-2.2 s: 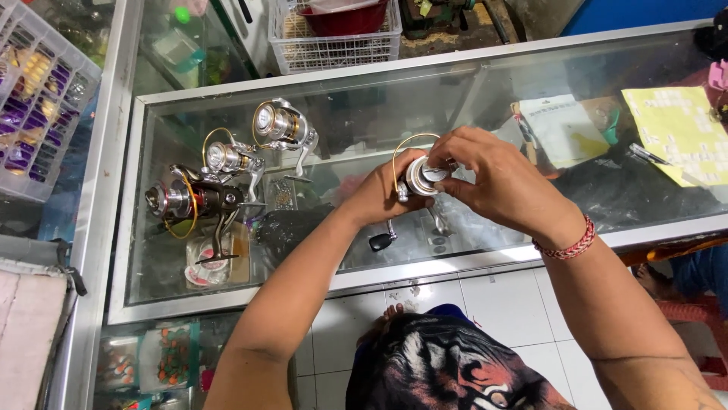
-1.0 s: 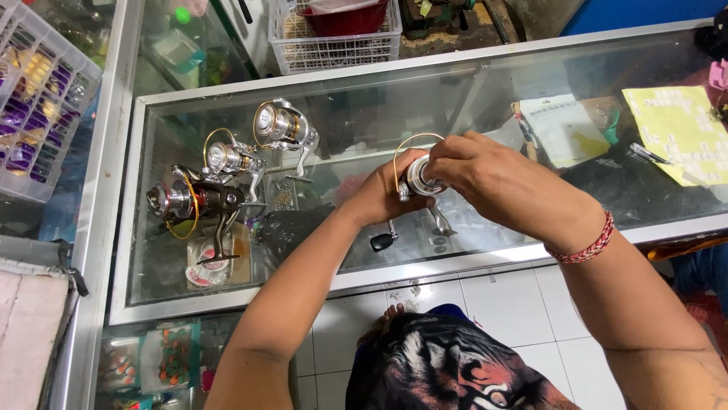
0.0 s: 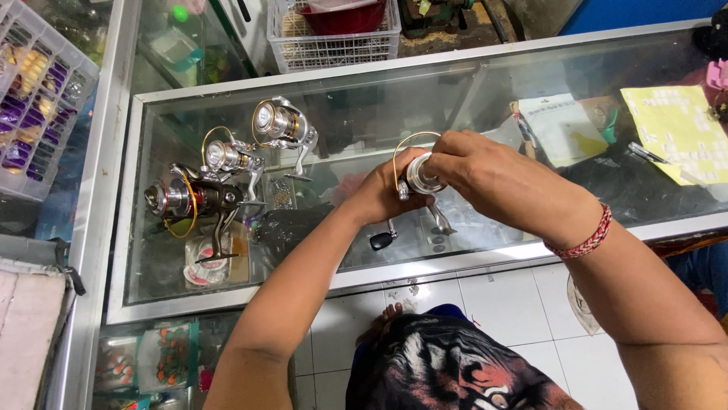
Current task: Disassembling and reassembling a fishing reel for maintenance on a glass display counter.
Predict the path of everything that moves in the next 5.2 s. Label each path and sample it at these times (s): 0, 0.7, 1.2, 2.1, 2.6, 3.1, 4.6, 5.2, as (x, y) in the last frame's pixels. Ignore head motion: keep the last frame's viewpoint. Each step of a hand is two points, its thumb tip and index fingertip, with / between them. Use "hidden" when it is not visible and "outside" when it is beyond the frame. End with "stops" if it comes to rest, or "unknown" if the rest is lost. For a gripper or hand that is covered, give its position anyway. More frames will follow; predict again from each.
right hand: (443, 183)/(433, 178) (444, 178)/(433, 178) (428, 179)/(425, 169) (437, 190)/(442, 168) (445, 189)/(437, 179) (430, 187)/(440, 163) (440, 178)/(436, 185) (439, 176)/(435, 180)

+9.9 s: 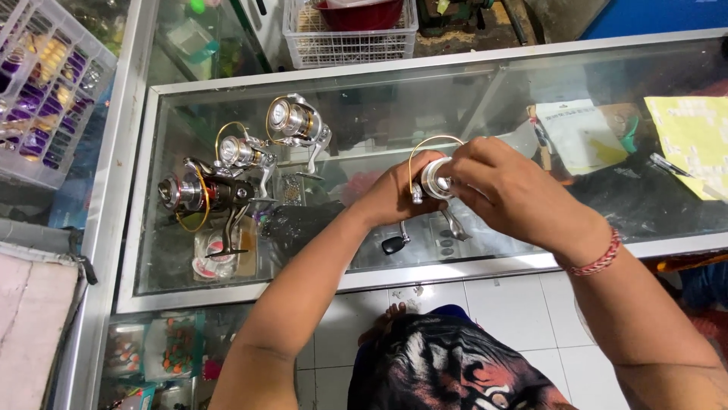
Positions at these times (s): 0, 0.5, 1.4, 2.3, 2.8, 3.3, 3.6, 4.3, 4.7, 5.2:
right hand: (445, 188)/(454, 186) (446, 203)/(434, 177) (443, 210)/(429, 177) (457, 213)/(467, 193) (451, 233)/(449, 208) (473, 200)/(453, 166) (484, 226)/(466, 191) (478, 199)/(450, 167) (485, 221)/(486, 190) (443, 250)/(440, 233)

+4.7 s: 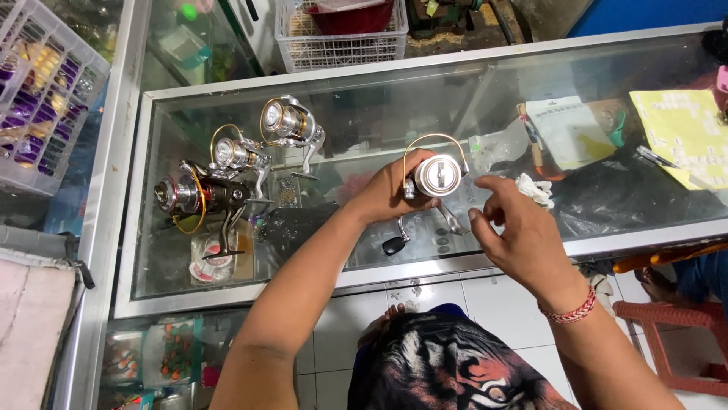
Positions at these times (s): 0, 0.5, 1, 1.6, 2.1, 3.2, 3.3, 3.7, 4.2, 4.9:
silver spinning reel with gold bail: (433, 183) (433, 183) (430, 178) (435, 159) (437, 168) (509, 142) (496, 151) (512, 162) (538, 153) (542, 148)
left hand: (441, 205)/(441, 160) (439, 203)/(441, 161) (447, 199)/(446, 168) (454, 177)/(454, 168) (455, 198)/(448, 192) (457, 210)/(454, 207) (454, 199)/(452, 198) (451, 182)/(445, 179) (485, 224)/(472, 239) (485, 227)/(464, 242)
right hand: (477, 215)/(477, 184) (437, 245)/(434, 229) (453, 250)/(446, 209) (460, 176)/(456, 170) (466, 185)/(464, 195) (511, 198)/(517, 234) (501, 205)/(518, 242) (508, 217)/(527, 251) (529, 208)/(545, 246) (532, 208)/(548, 241)

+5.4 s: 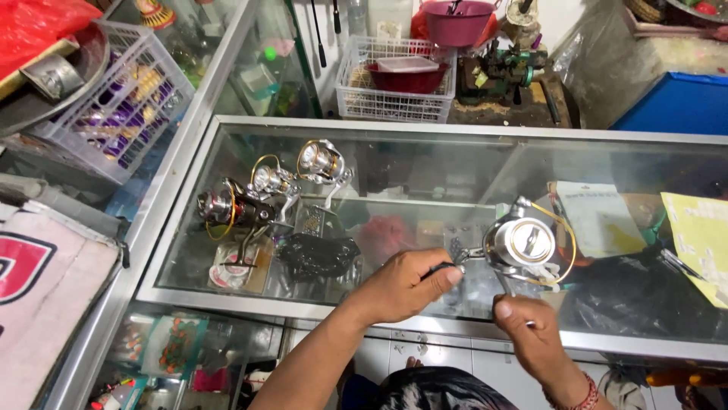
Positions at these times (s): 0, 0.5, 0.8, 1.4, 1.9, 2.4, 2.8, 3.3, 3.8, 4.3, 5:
silver spinning reel with gold bail: (520, 247) (520, 233) (485, 253) (477, 226) (484, 225) (502, 238) (487, 241) (478, 223) (451, 226) (447, 226) (436, 218)
left hand: (458, 272)/(431, 286) (435, 290)/(429, 294) (388, 225)/(379, 228) (396, 246)/(386, 246) (405, 269)/(406, 273) (394, 271)/(407, 261) (389, 256)/(390, 266) (421, 270)/(425, 235) (405, 255)/(415, 218) (403, 243)/(420, 211) (406, 218)/(421, 209)
right hand: (498, 305)/(518, 336) (501, 293)/(515, 324) (463, 319)/(479, 344) (446, 285)/(454, 316) (459, 281)/(467, 314) (463, 300)/(476, 330) (457, 311)/(476, 339) (456, 275)/(466, 319) (435, 268)/(450, 295) (428, 276)/(437, 281) (427, 271)/(444, 279)

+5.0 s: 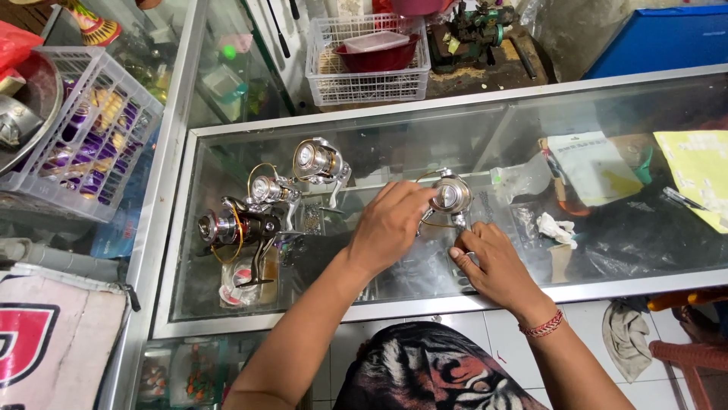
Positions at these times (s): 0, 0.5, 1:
left hand: (423, 205)/(437, 194) (451, 203)/(435, 204) (449, 206)/(446, 193)

